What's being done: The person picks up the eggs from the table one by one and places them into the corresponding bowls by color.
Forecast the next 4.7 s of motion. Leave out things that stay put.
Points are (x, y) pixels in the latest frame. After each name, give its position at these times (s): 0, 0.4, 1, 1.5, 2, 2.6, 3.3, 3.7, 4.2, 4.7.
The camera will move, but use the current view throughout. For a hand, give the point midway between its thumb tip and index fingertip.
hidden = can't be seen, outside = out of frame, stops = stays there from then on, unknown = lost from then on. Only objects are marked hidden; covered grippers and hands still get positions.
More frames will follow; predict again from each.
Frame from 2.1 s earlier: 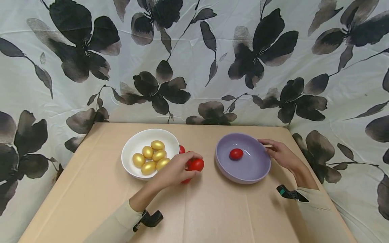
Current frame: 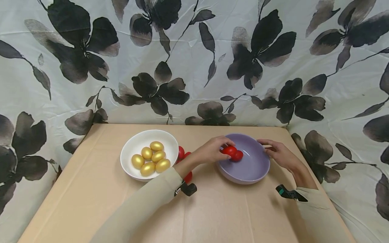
red egg: (229, 151) (232, 155) (234, 159) (232, 161) stops
left hand: (232, 152) (234, 156) (235, 161) (234, 158) (219, 142) (204, 145) (198, 151) (202, 154) (199, 162) (197, 170)

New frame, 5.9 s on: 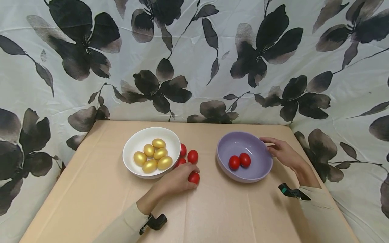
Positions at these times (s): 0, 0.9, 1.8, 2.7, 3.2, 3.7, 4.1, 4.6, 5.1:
red egg: (193, 178) (201, 169) (209, 156) (222, 150) (228, 148) (232, 148) (233, 149) (234, 151) (235, 154)
left hand: (196, 180) (204, 170) (212, 156) (225, 149) (231, 149) (235, 149) (236, 150) (236, 153) (237, 155)

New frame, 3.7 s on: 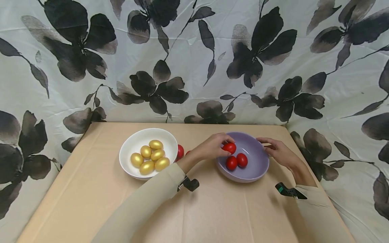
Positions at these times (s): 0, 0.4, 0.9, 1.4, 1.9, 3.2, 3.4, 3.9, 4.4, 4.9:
red egg: (229, 148) (230, 149) (231, 151) (232, 155) (228, 163) stops
red egg: (190, 156) (190, 156) (190, 156) (190, 156) (190, 156) (190, 156) (190, 156) (194, 160) stops
left hand: (232, 149) (233, 150) (233, 153) (234, 155) (231, 153) (203, 153) (204, 154) (199, 158) (200, 162) (199, 161)

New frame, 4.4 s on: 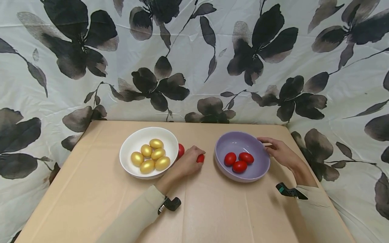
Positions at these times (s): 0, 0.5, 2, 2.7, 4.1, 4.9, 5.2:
red egg: (199, 158) (200, 157) (208, 143) (219, 141) (232, 149) (234, 150) (234, 157)
left hand: (202, 159) (201, 158) (211, 144) (221, 141) (235, 149) (235, 151) (236, 154)

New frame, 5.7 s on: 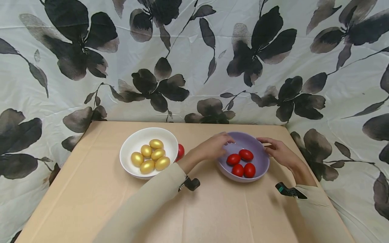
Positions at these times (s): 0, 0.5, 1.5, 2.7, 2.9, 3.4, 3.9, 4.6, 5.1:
red egg: (181, 151) (181, 151) hidden (197, 153) (197, 153) (198, 151) (200, 148) (203, 144) (210, 142)
left hand: (230, 147) (213, 144) (198, 146) (197, 153) (197, 154) (199, 151) (201, 149) (204, 144) (212, 142)

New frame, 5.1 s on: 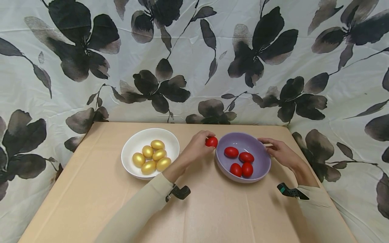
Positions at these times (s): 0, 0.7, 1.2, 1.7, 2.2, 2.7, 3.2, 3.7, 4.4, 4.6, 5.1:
red egg: (211, 142) (226, 143) (231, 146) (235, 150) (237, 156) (237, 157) (237, 161) (236, 158) stops
left hand: (213, 142) (229, 143) (235, 147) (238, 152) (239, 158) (238, 159) (237, 158) (223, 148) (205, 156) stops

